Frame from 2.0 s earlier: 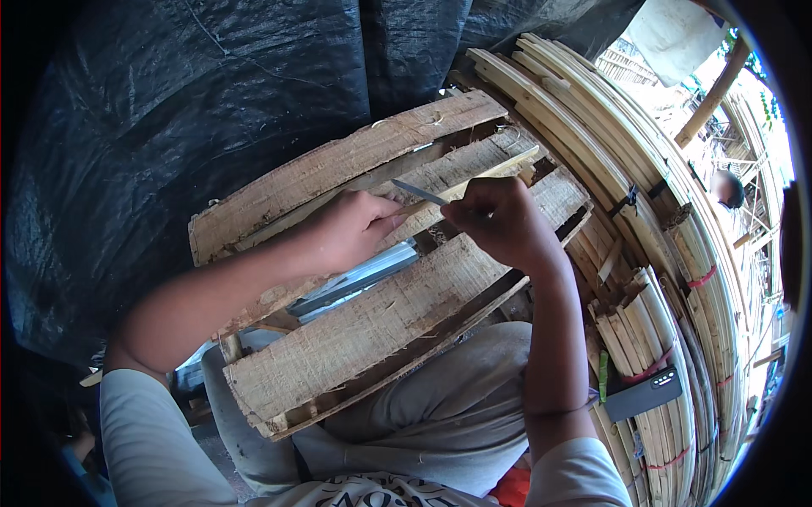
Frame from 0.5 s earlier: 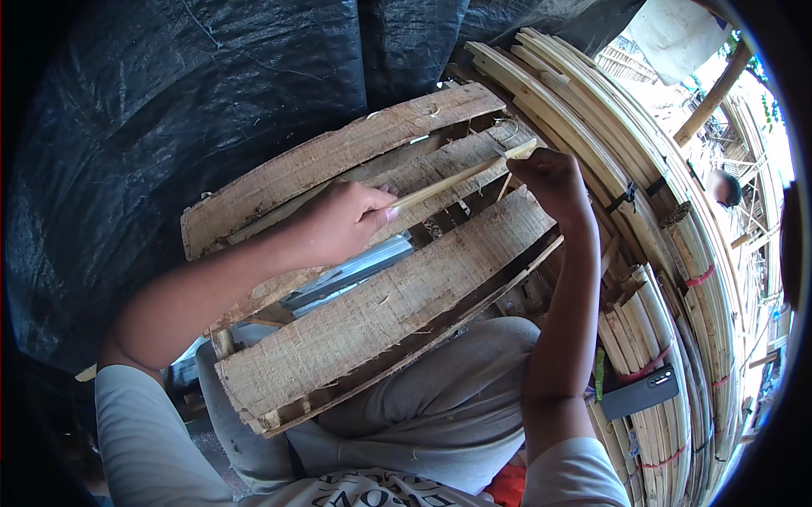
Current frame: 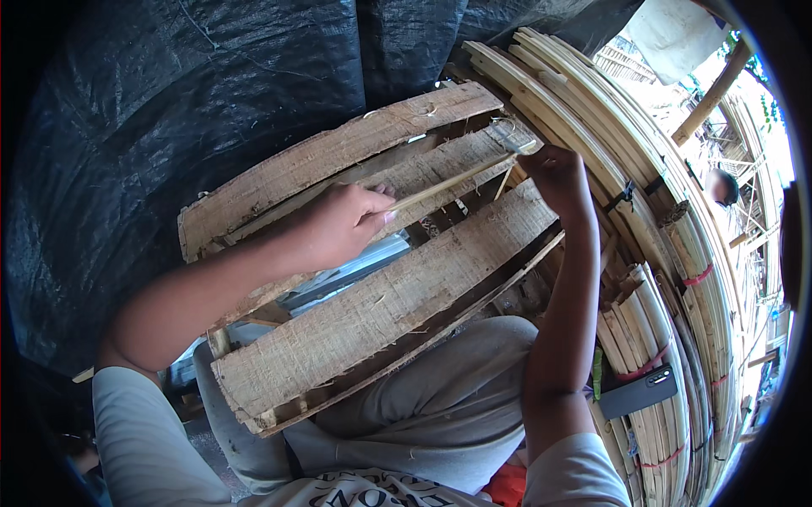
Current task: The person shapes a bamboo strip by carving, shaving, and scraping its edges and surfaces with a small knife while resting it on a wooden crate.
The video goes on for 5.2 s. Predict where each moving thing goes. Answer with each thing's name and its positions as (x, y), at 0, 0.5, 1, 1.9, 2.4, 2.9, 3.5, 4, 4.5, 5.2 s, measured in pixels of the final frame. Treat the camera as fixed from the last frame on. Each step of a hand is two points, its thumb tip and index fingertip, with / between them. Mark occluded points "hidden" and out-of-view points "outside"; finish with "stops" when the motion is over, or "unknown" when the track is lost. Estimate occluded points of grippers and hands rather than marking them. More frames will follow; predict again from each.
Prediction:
long pale bamboo strip: (403, 204) (403, 203) (403, 200) (374, 206) (369, 212) (379, 206) (376, 204) (395, 195) (383, 208) (383, 207)
small blue-handled knife: (515, 152) (509, 154) (554, 158) (458, 140) (454, 144) (449, 148) (417, 171) (382, 196) (412, 188) (394, 203)
left hand: (388, 221)/(376, 224) (389, 215)/(371, 220) (389, 212)/(362, 219) (364, 225)/(374, 195) (352, 230)/(362, 205) (365, 223)/(355, 213) (375, 209)/(365, 210) (371, 214)/(368, 211) (370, 224)/(372, 219) (374, 223)/(367, 221)
right hand: (518, 158)/(529, 168) (517, 164)/(526, 169) (556, 155)/(565, 161) (453, 155)/(475, 168) (453, 161)/(476, 178) (450, 167)/(476, 175) (407, 170)/(435, 219) (387, 204)/(413, 232) (417, 196)/(439, 221) (415, 202)/(439, 230)

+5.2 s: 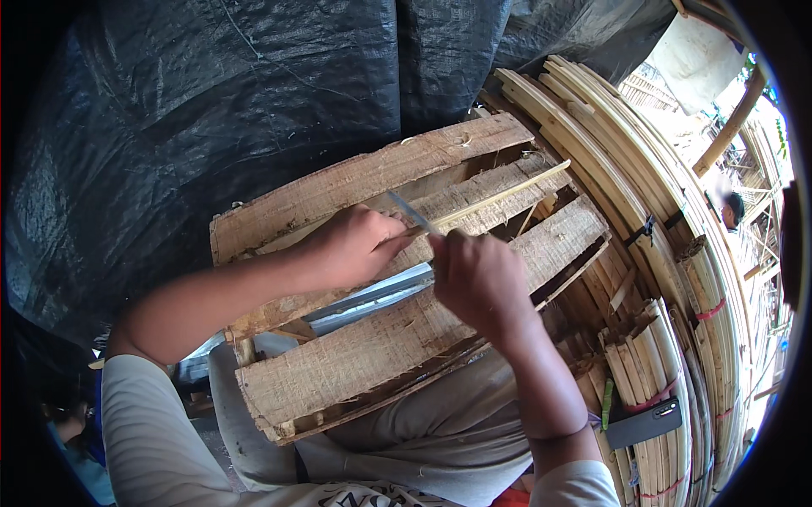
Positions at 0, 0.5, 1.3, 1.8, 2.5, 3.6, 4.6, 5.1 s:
small blue-handled knife: (428, 227) (436, 230) (431, 232) (447, 226) (441, 232) (468, 225) (463, 226) (475, 223)
right hand: (447, 228)/(468, 256) (444, 232)/(464, 259) (432, 242)/(456, 263) (443, 235)/(468, 255) (442, 239)/(465, 260) (481, 231)/(490, 231) (468, 230)/(477, 233) (480, 231)/(496, 236)

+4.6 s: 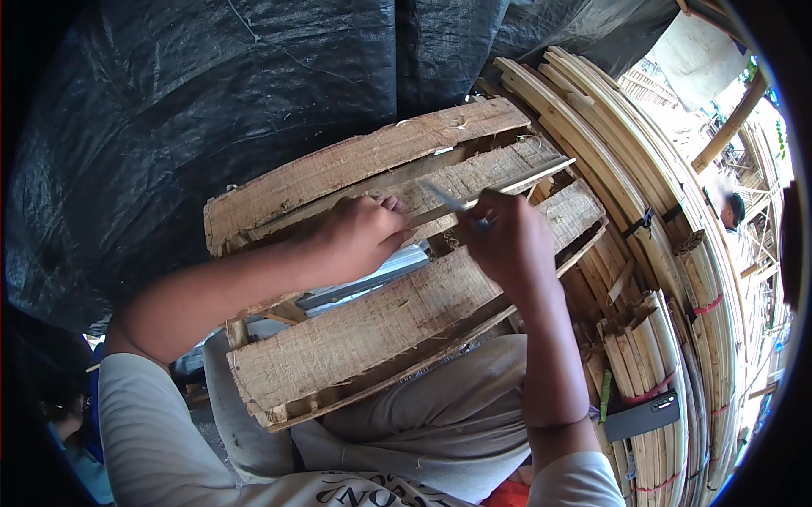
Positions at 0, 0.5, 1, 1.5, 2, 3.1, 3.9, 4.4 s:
long pale bamboo strip: (420, 219) (423, 222) (418, 221) (416, 220) (423, 208) (398, 219) (410, 201) (462, 197)
small blue-handled knife: (461, 210) (472, 208) (468, 215) (484, 194) (448, 205) (462, 189) (464, 159) (491, 158)
left hand: (403, 232)/(400, 225) (403, 240)/(403, 229) (400, 237)/(401, 223) (401, 233)/(401, 220) (403, 220)/(418, 208) (392, 250)/(396, 218) (400, 209)/(383, 202) (461, 211)/(453, 203)
right hand: (466, 214)/(474, 218) (477, 216)/(493, 222) (477, 223)/(489, 226) (486, 202)/(501, 207) (459, 212)/(468, 214) (462, 193)/(477, 201) (463, 171)/(477, 181) (494, 165)/(505, 175)

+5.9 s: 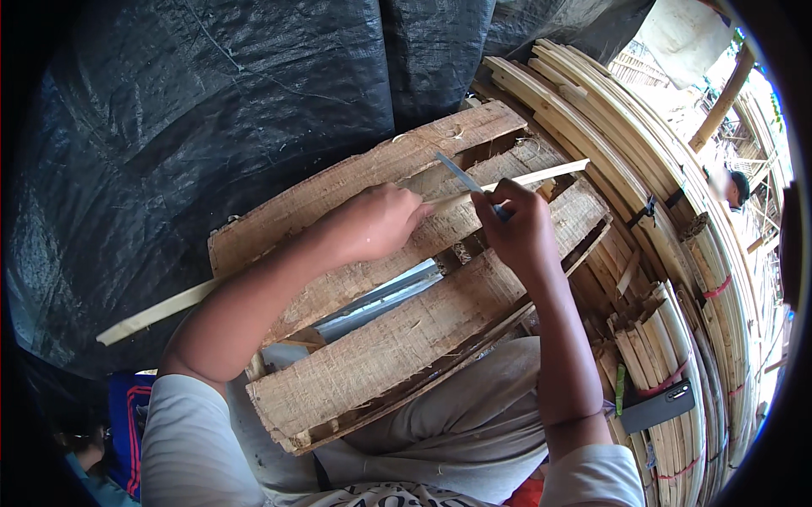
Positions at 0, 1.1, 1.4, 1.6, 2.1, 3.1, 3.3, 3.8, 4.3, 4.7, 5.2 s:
long pale bamboo strip: (436, 205) (437, 203) (433, 204) (432, 205) (430, 203) (410, 202) (413, 210) (424, 193) (430, 188) stops
small blue-handled knife: (477, 190) (477, 193) (489, 179) (514, 170) (542, 165) (545, 175) (523, 175) (489, 180) (443, 187) (504, 159) (522, 154)
left hand: (419, 213)/(403, 227) (422, 210)/(402, 225) (423, 208)/(400, 224) (423, 208)/(399, 223) (423, 204)/(400, 221) (399, 208)/(366, 220) (414, 207)/(385, 200) (421, 205)/(395, 212) (423, 191)/(399, 213) (418, 194)/(394, 221) (418, 189)/(391, 218)
right hand: (478, 200)/(484, 208) (486, 197)/(493, 206) (496, 189)/(507, 195) (519, 180)/(530, 185) (546, 172)/(553, 183) (536, 188)/(545, 181) (521, 189)/(525, 180) (483, 188)/(500, 173) (464, 180)/(473, 222) (524, 157)/(522, 197) (542, 156)/(535, 194)

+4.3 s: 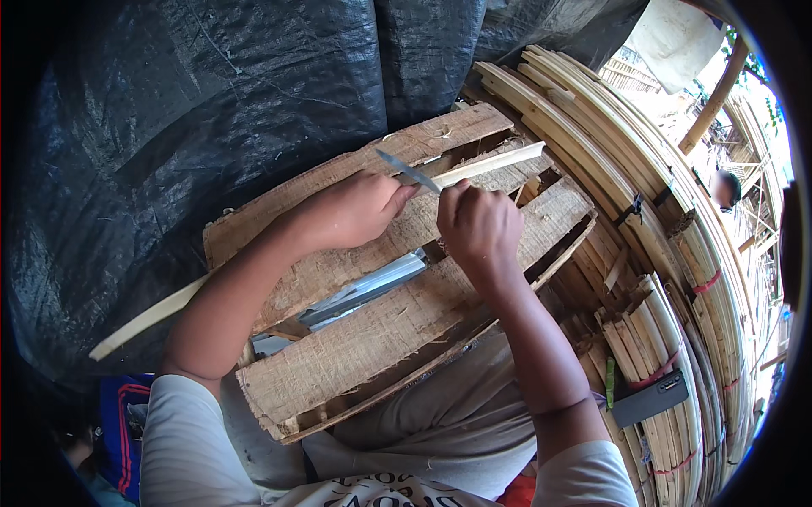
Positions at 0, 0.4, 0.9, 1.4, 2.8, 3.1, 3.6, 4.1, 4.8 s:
small blue-handled knife: (431, 186) (490, 158) (508, 153) (496, 158) (453, 183) (458, 171) (474, 146) (474, 145) (510, 142)
left hand: (411, 190)/(389, 212) (407, 193)/(384, 220) (407, 188)/(381, 217) (409, 188)/(379, 217) (408, 183)/(381, 216) (410, 173)/(386, 209) stops
right hand: (451, 179)/(461, 219) (510, 157)/(508, 196) (527, 155)/(521, 192) (512, 156)/(511, 194) (478, 178)/(480, 218) (477, 160)/(477, 200) (496, 152)/(493, 191) (500, 157)/(497, 193) (530, 143)/(524, 179)

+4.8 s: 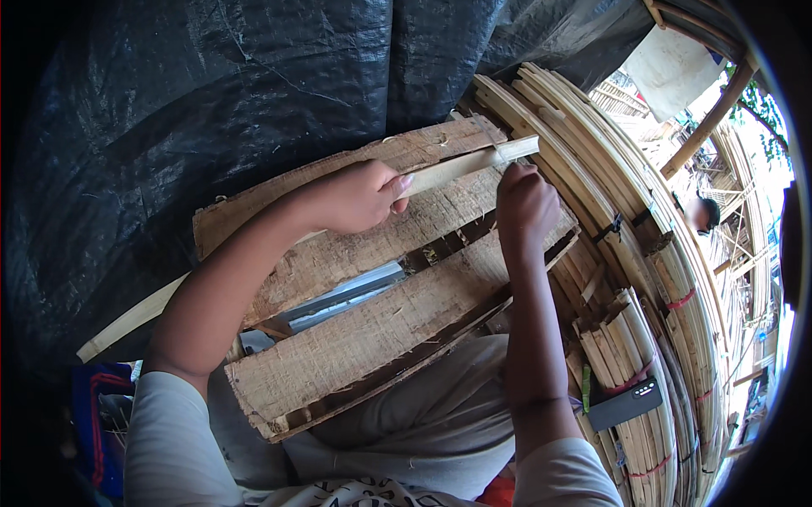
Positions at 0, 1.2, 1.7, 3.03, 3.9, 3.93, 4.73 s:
long pale bamboo strip: (416, 181) (420, 191) (419, 190) (412, 191) (419, 199) (417, 199) (416, 211)
small blue-handled knife: (504, 158) (510, 155) (521, 157) (493, 168) (499, 176) (487, 178) (456, 191)
left hand: (415, 179)/(389, 215) (413, 190)/(389, 222) (410, 190)/(387, 222) (408, 191)/(386, 223) (409, 200)/(390, 227) (409, 201)/(390, 228) (419, 204)/(390, 236)
right hand: (523, 161)/(513, 194) (525, 163)/(518, 194) (539, 158)/(531, 188) (512, 171)/(516, 195) (499, 182)/(514, 178) (489, 185)/(504, 181) (466, 194)/(477, 206)

